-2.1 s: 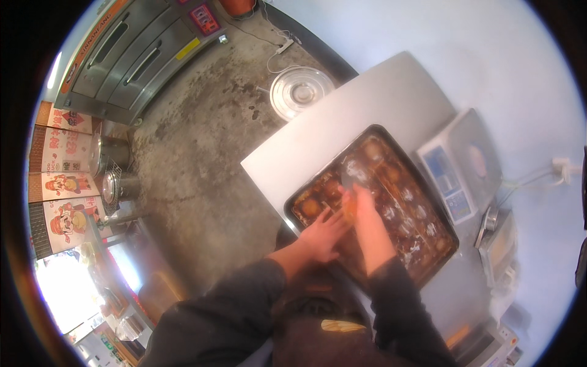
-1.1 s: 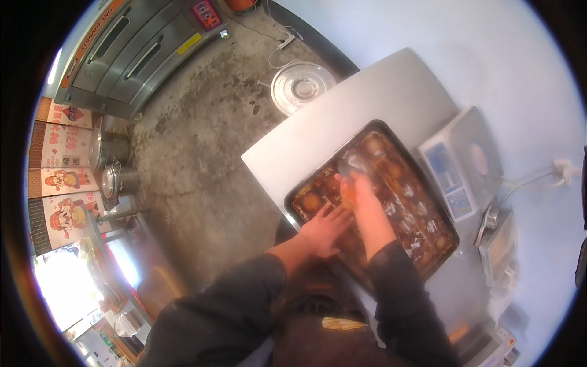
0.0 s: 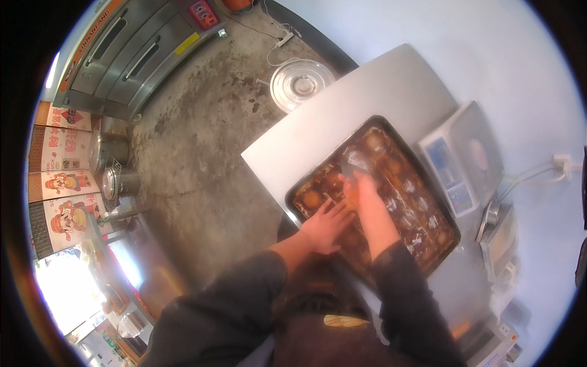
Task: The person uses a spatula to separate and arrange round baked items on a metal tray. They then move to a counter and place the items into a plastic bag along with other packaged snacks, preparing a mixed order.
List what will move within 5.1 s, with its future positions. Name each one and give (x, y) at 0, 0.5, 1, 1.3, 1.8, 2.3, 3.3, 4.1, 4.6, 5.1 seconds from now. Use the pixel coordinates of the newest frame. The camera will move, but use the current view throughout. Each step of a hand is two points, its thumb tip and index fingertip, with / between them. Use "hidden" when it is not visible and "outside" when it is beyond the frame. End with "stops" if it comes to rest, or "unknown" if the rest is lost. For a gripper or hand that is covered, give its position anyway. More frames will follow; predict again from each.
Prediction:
metal scraper with orange handle: (349, 181) (363, 173) (367, 188) (370, 197) (374, 213) (361, 251) (387, 281) (421, 247) (393, 273) (410, 272)
dark metal baking tray: (374, 200) (373, 209) (368, 187) (367, 189) (374, 201) (380, 209) (383, 215) (387, 212) (385, 215) (383, 218)
left hand: (338, 246)/(352, 214) (344, 248)/(356, 211) (347, 242)/(360, 207) (347, 243)/(359, 211) (338, 245)/(351, 212) (334, 245)/(349, 214) (329, 239)/(346, 208) (333, 238)/(349, 207) unknown
right hand: (355, 171)/(345, 174) (367, 159)/(353, 160) (383, 165)/(375, 168) (391, 174)/(383, 174) (380, 200)/(371, 202) (367, 238)/(358, 239) (380, 284)/(396, 278) (419, 248)/(425, 243) (386, 278)/(396, 270) (404, 276)/(413, 271)

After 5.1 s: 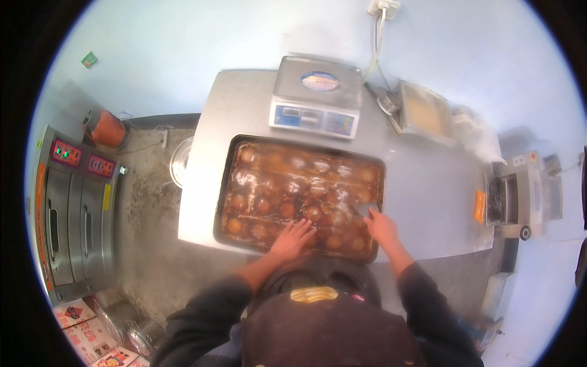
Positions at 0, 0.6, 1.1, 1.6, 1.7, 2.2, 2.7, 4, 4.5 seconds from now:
metal scraper with orange handle: (369, 212) (370, 188) hidden hidden hidden hidden (342, 205) (351, 238) (335, 230)
dark metal baking tray: (302, 197) (304, 198) (270, 198) (243, 197) (243, 197) (277, 194) (296, 192) stops
left hand: (310, 253)/(314, 229) (307, 255)/(317, 230) (316, 246)/(313, 239) (308, 238)/(304, 230) (310, 238)/(306, 228) (321, 242)/(319, 231) (311, 254)/(321, 226) (260, 242)/(241, 224) (236, 227)/(214, 225)
right hand: (366, 219)/(372, 209) (366, 192)/(372, 185) (319, 199)/(317, 188) (247, 211)/(244, 205) (248, 210)/(246, 204) (330, 185)/(327, 182) (338, 212)/(344, 203) (352, 245)/(360, 226) (335, 235)/(336, 229)

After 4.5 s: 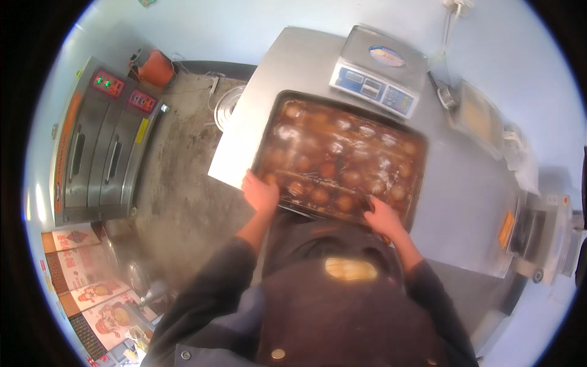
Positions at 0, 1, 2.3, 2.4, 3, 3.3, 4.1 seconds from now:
metal scraper with orange handle: (369, 206) (330, 198) (317, 191) (317, 192) (330, 198) (327, 195) (332, 196)
dark metal baking tray: (339, 162) (333, 163) (330, 161) stops
left hand: (270, 178)/(248, 171) (273, 183)/(249, 171) (281, 180)/(250, 169) stops
right hand: (368, 211)/(369, 206) (323, 193)/(320, 192) (312, 185)/(309, 187) (313, 185)/(310, 188) (322, 190)/(317, 194) stops

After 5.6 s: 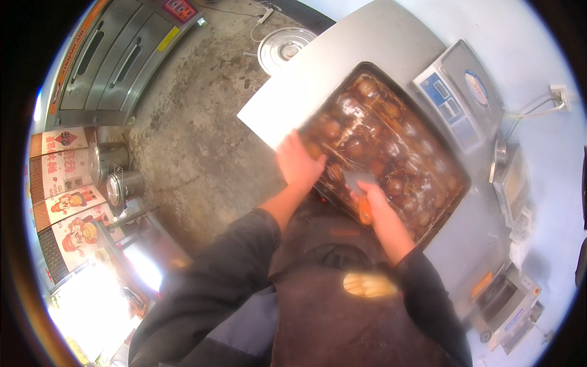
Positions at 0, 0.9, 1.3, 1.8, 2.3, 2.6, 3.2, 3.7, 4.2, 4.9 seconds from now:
metal scraper with orange handle: (361, 191) (362, 192) (363, 192) (362, 189) (352, 176) (359, 185) (350, 181) (350, 181) (351, 179) (359, 176)
right hand: (360, 180)/(352, 180) (362, 181)/(355, 182) (362, 180)/(355, 182) (361, 177)/(354, 180) (350, 166)/(347, 168) (356, 175)/(351, 177) (351, 169)/(347, 172) (350, 168)/(345, 172) (351, 167)/(348, 170) (357, 163)/(352, 166)

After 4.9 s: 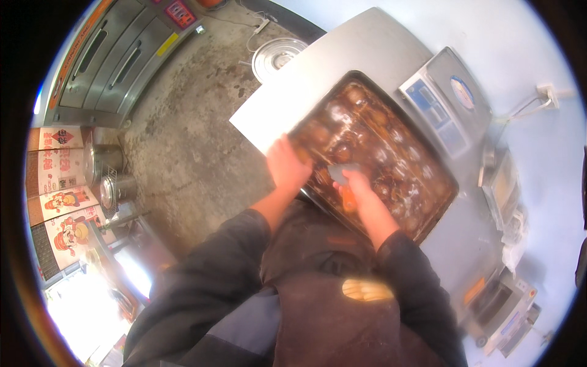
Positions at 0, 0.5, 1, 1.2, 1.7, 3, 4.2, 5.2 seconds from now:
metal scraper with orange handle: (346, 182) (338, 179) (345, 182) (339, 176) (340, 178) (345, 146) (348, 171) (344, 145)
right hand: (344, 169)/(340, 172) (338, 168)/(334, 172) (343, 169)/(338, 173) (340, 165)/(335, 169) (340, 167)/(335, 172) (347, 135)/(342, 139) (350, 157)/(342, 160) (353, 132)/(345, 133)

